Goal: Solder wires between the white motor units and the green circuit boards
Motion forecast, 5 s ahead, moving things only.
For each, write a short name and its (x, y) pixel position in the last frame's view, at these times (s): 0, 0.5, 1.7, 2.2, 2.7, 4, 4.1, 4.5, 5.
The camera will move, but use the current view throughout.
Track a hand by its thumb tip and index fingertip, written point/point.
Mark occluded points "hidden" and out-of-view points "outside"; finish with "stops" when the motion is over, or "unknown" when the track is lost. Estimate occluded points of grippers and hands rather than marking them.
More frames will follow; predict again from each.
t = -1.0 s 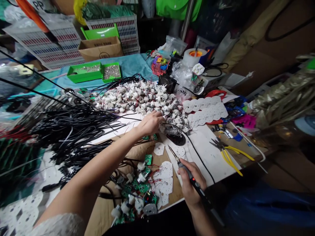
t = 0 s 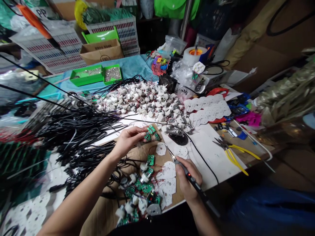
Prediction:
soldering iron: (189, 176) (189, 176) (181, 173) (180, 172) (179, 171) (179, 172) (179, 171) (180, 171) (203, 180)
left hand: (147, 134)/(146, 132) (150, 145)/(150, 149) (154, 146)/(151, 149) (153, 146)/(151, 149) (154, 146)/(151, 148) (154, 147)/(151, 149) (154, 146)/(151, 149) (154, 147)/(151, 149) (155, 149)/(152, 152)
right hand: (179, 164)/(176, 157) (179, 163)/(175, 158) (170, 160)/(167, 155) (169, 160)/(167, 155) (168, 161)/(166, 155) (169, 161)/(166, 155) (168, 160)/(166, 155) (170, 160)/(167, 155) (195, 165)/(195, 157)

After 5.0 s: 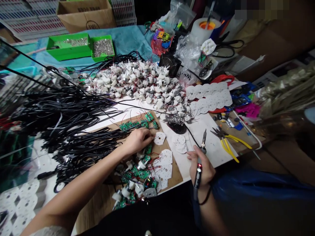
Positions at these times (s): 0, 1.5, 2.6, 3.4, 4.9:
soldering iron: (199, 168) (164, 153) (159, 153) (160, 153) (193, 152)
white octagonal LED board: (159, 138) (152, 137) hidden hidden hidden
bunch of black cables with green boards: (94, 142) (94, 142) (85, 144) (84, 141) (89, 143)
left hand: (152, 137)/(149, 140) (129, 146)/(131, 143) (119, 134)/(121, 137) (116, 128)/(119, 129) (140, 138)/(140, 138)
right hand: (192, 153)/(194, 146) (157, 149)/(156, 140) (158, 149)/(148, 145) (159, 149)/(149, 145) (184, 140)/(182, 134)

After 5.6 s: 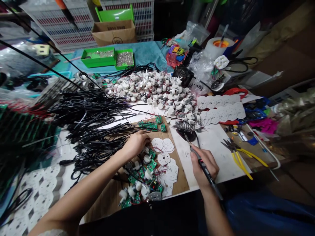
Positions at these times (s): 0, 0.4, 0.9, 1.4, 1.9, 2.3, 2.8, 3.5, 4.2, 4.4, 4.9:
soldering iron: (202, 165) (191, 167) (179, 166) (177, 164) (175, 164) (178, 164) (175, 165) (182, 163) (181, 163) (179, 163) (176, 160)
right hand: (193, 152)/(192, 144) (182, 157)/(179, 148) (170, 156)/(167, 148) (167, 155)/(163, 149) (167, 155)/(163, 149) (169, 155)/(165, 148) (166, 156)/(162, 149) (173, 153)/(170, 146) (172, 153)/(169, 147) (171, 154)/(168, 147) (168, 152)/(165, 147)

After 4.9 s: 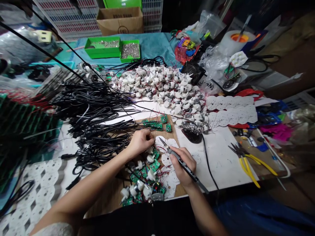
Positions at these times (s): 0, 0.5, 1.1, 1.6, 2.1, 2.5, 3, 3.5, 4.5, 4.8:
soldering iron: (182, 163) (180, 163) (179, 163) (184, 164) (189, 164) (196, 167) (201, 170) (192, 165) (191, 165) (185, 160)
left hand: (150, 139)/(150, 141) (151, 139)/(152, 142) (151, 139)/(151, 142) (151, 140)/(152, 138) (151, 137)/(150, 135) (167, 105)/(163, 108) (171, 103)/(168, 105) (146, 127)/(145, 127) (149, 130)/(148, 134) (154, 134)/(153, 138)
right hand: (173, 154)/(170, 148) (170, 153)/(166, 148) (169, 154)/(166, 148) (175, 154)/(172, 148) (180, 154)/(177, 148) (185, 154)/(182, 148) (190, 156)/(188, 149) (182, 154)/(179, 148) (180, 153)/(177, 147) (175, 149)/(172, 144)

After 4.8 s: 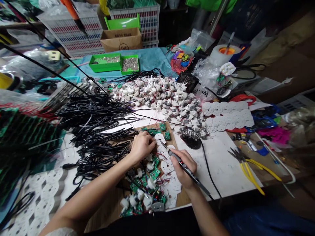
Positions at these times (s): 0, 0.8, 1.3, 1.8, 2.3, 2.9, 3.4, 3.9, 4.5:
soldering iron: (184, 167) (177, 166) (176, 166) (178, 166) (176, 165) (176, 166) (177, 167) (186, 173) (174, 164)
white octagonal LED board: (160, 139) (160, 139) (160, 139) (160, 139) (160, 139) (160, 139) (160, 139) (161, 153) (161, 151)
left hand: (153, 141)/(153, 145) (152, 141)/(153, 145) (152, 141)/(153, 145) (152, 141)/(153, 144) (152, 141)/(153, 144) (152, 142)/(153, 145) (152, 142)/(153, 145) (154, 154)/(155, 155) (157, 158)/(157, 161)
right hand: (174, 155)/(170, 150) (168, 157)/(165, 150) (167, 157)/(164, 150) (168, 156)/(165, 150) (168, 157)/(165, 150) (167, 156)/(163, 149) (168, 156)/(164, 149) (176, 160)/(175, 151) (172, 156)/(164, 156)

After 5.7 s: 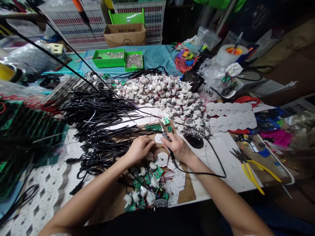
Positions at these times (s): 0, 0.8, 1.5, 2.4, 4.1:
soldering iron: (169, 147) (167, 149) (155, 142) (170, 150) (213, 167)
left hand: (154, 142)/(152, 148) (142, 139)/(145, 138) (139, 137)/(141, 140) (141, 140)/(140, 143) (158, 135)/(156, 136)
right hand: (163, 142)/(161, 139) (160, 149)/(157, 143) (151, 139)/(147, 136) (165, 148)/(160, 142) (205, 155)/(203, 148)

